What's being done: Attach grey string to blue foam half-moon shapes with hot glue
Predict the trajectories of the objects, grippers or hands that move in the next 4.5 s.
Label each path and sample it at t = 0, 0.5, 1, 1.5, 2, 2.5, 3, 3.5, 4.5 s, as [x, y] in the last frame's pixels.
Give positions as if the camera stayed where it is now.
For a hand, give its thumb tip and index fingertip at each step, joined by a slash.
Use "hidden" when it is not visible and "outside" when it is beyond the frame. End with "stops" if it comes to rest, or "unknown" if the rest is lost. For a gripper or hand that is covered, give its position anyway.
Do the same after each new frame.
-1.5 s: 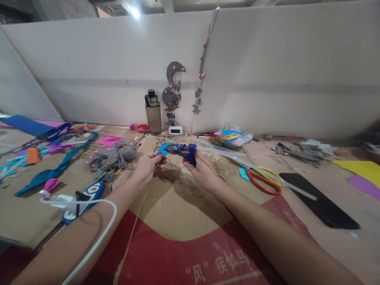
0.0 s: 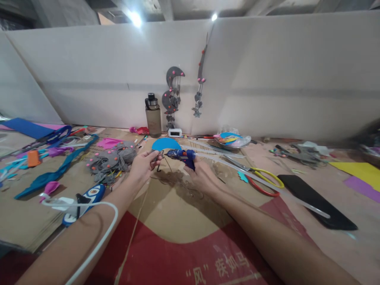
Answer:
blue hot glue gun: [185, 157] [195, 162] [201, 166] stops
blue foam half-moon with grey string: [166, 144] [165, 144] [168, 143] [171, 143] [173, 144] [167, 146] [152, 147] [152, 144] [155, 143]
left hand: [160, 152]/[159, 154] [160, 150]/[158, 152] [160, 150]/[160, 152] [161, 150]/[161, 152] [160, 149]/[161, 151] [159, 150]/[160, 151] [166, 156]/[166, 160] [166, 155]/[165, 157] [164, 153]/[164, 154]
right hand: [186, 166]/[186, 160] [194, 160]/[196, 161] [163, 151]/[162, 152] [168, 149]/[168, 151] [167, 151]/[167, 151] [164, 152]/[165, 155] [165, 154]/[162, 156] [168, 151]/[166, 151] [169, 154]/[169, 157]

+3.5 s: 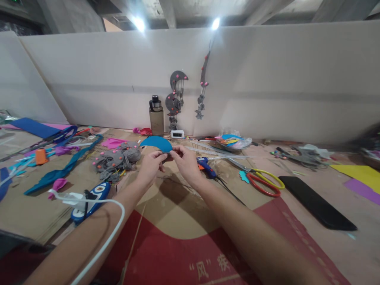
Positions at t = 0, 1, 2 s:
left hand: [170, 154]/[169, 157] [167, 152]/[168, 153] [168, 148]/[166, 149]
right hand: [172, 151]/[170, 150] [173, 154]/[173, 156] [169, 157]/[168, 160]

